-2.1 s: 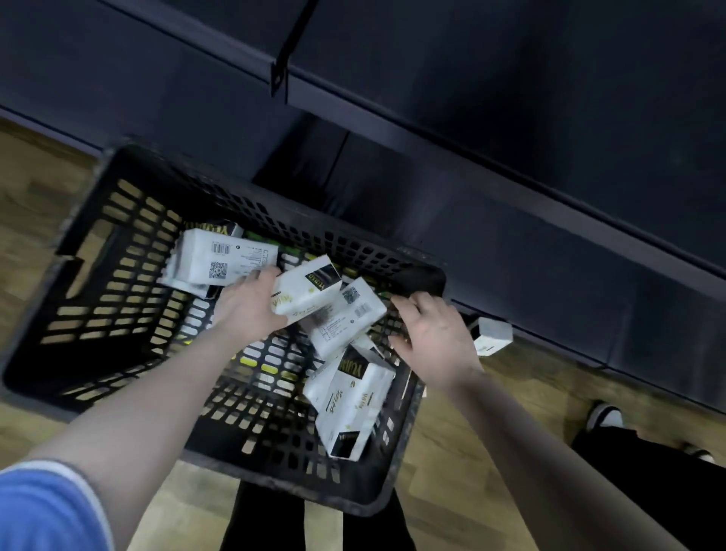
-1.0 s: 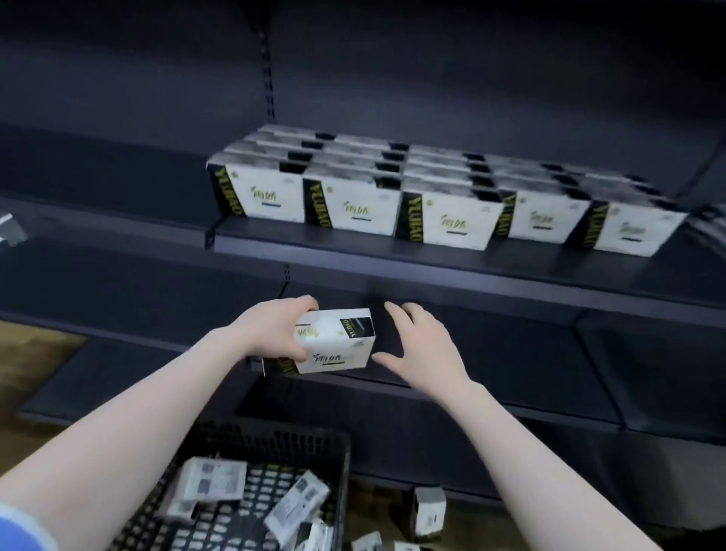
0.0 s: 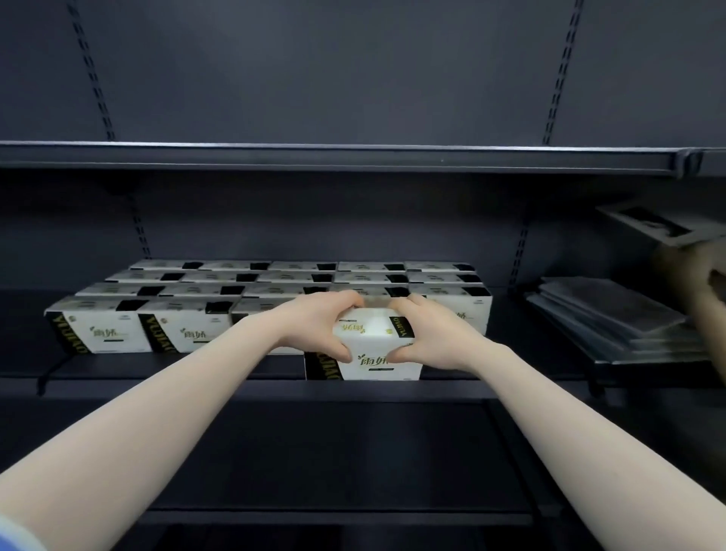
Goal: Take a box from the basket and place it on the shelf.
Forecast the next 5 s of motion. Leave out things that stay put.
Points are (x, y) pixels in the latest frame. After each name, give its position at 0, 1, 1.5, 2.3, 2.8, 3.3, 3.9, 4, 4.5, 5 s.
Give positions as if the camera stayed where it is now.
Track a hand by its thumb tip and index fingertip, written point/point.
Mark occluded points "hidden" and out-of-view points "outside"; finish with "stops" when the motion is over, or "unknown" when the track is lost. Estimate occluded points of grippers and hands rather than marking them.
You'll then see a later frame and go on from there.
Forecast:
white and black tissue box: (364, 345) (374, 334) (374, 332) (374, 325) (384, 316) stops
left hand: (351, 355)/(365, 311) (313, 302)/(306, 285) (309, 303)/(307, 283) (284, 320)/(275, 292) (201, 395)/(188, 357) (32, 503)/(42, 451) outside/(29, 547) outside outside outside
right hand: (382, 356)/(380, 303) (381, 335)/(381, 296) (378, 328)/(386, 300) (368, 332)/(386, 303) (290, 390)/(311, 353) (141, 512)/(195, 470) outside outside outside outside

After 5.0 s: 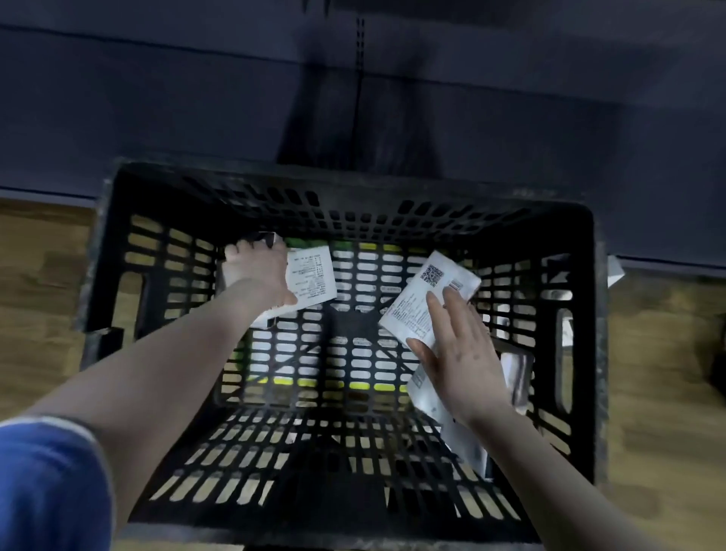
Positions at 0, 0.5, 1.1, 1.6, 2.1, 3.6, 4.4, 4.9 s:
white and black tissue box: (295, 281) (288, 311) (336, 274) hidden hidden hidden hidden hidden
left hand: (294, 298)/(277, 232) (278, 333)/(260, 281) (312, 328)/(280, 221) unknown
right hand: (414, 331)/(438, 297) (428, 330)/(447, 303) (680, 304)/(715, 164) unknown

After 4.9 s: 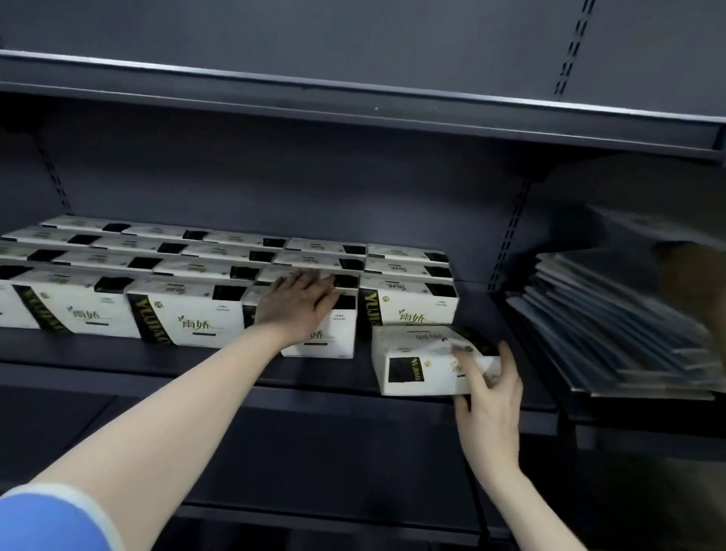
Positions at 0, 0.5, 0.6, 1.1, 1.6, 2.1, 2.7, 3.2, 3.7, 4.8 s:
white and black tissue box: (434, 360) (429, 353) (429, 351) (417, 336) (411, 323) (419, 331) (410, 336) (410, 329) (397, 331) (349, 367)
left hand: (336, 291)/(332, 270) (335, 291)/(332, 271) (334, 291)/(332, 271) (336, 291)/(333, 270) (335, 291)/(333, 270) (335, 291)/(333, 269) (335, 290)/(334, 268) (336, 291)/(334, 270) (296, 304)/(296, 268) outside
right hand: (469, 401)/(454, 350) (450, 386)/(465, 333) (456, 382)/(463, 332) (428, 324)/(493, 292) (395, 310)/(388, 243) (403, 331)/(371, 269) (405, 361)/(396, 309) (403, 350)/(397, 299) (354, 334)/(378, 302) (125, 528)/(157, 459)

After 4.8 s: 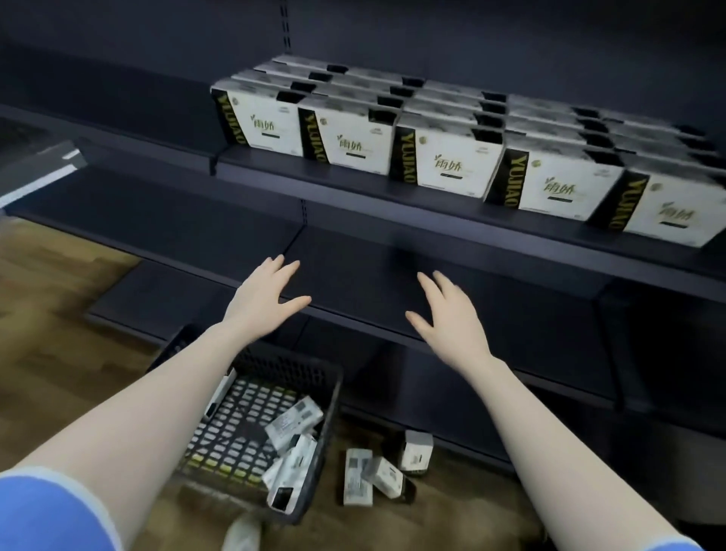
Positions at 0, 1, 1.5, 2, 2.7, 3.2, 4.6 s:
white and black tissue box: (294, 423) (294, 423) (294, 423) (298, 424) (285, 419) (241, 371) (174, 98)
left hand: (308, 293)/(297, 256) (224, 396)/(224, 379) (268, 424)/(261, 411) (286, 438)/(275, 426) (273, 432)/(275, 412) (223, 383)/(234, 357) (138, 109)/(159, 67)
right hand: (410, 308)/(422, 268) (276, 388)/(293, 368) (291, 393)/(309, 381) (296, 392)/(311, 380) (294, 395)/(311, 381) (263, 370)/(281, 350) (202, 99)/(232, 42)

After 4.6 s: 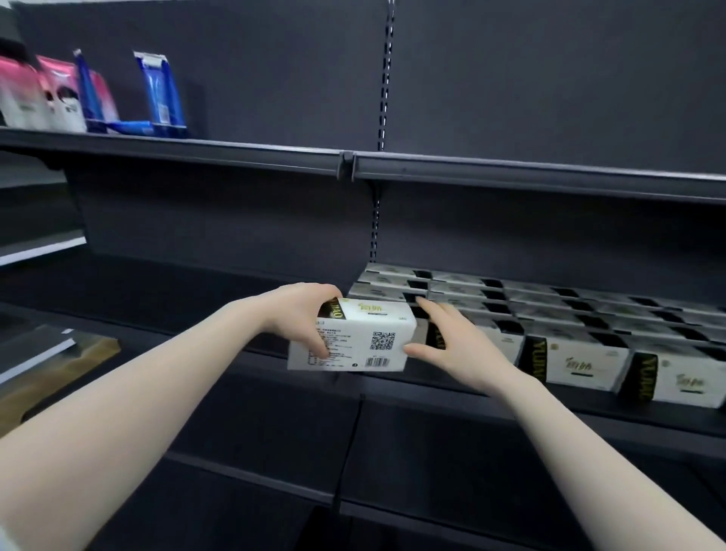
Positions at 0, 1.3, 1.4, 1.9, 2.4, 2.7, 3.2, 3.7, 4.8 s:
white and black tissue box: (352, 335) (397, 283) (397, 282) (389, 285) (392, 267) (392, 265) (396, 263) (393, 251) (395, 250)
left hand: (329, 353)/(340, 311) (328, 298)/(319, 259) (329, 301)/(318, 270) (335, 320)/(326, 306) stops
right hand: (401, 344)/(414, 291) (424, 311)/(415, 267) (424, 310)/(415, 268) (391, 292)/(405, 276) (391, 291)/(392, 240) (383, 282)/(408, 238) (404, 281)/(402, 243) (396, 266)/(398, 232) (422, 269)/(402, 227)

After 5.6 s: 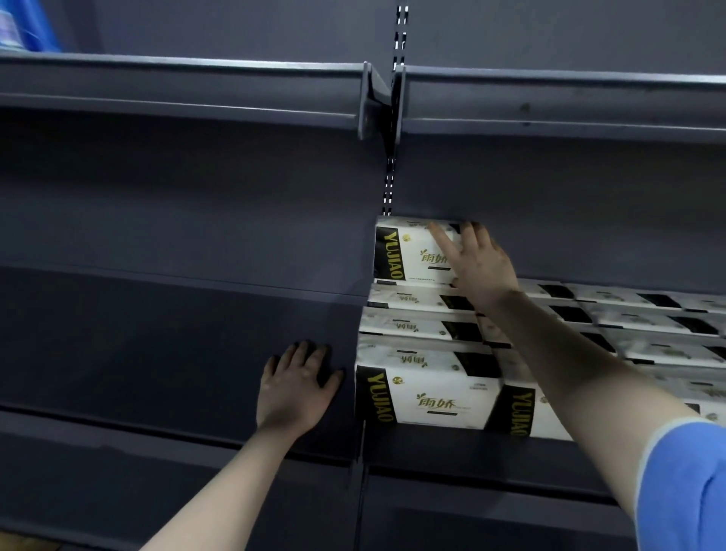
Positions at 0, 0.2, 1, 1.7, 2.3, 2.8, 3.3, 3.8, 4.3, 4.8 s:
left hand: (337, 363)/(324, 334) (339, 364)/(325, 335) (336, 365)/(322, 339) outside outside outside outside outside outside outside
right hand: (464, 275)/(438, 215) (461, 276)/(437, 217) (431, 284)/(451, 233) outside/(446, 546) outside outside outside outside outside outside

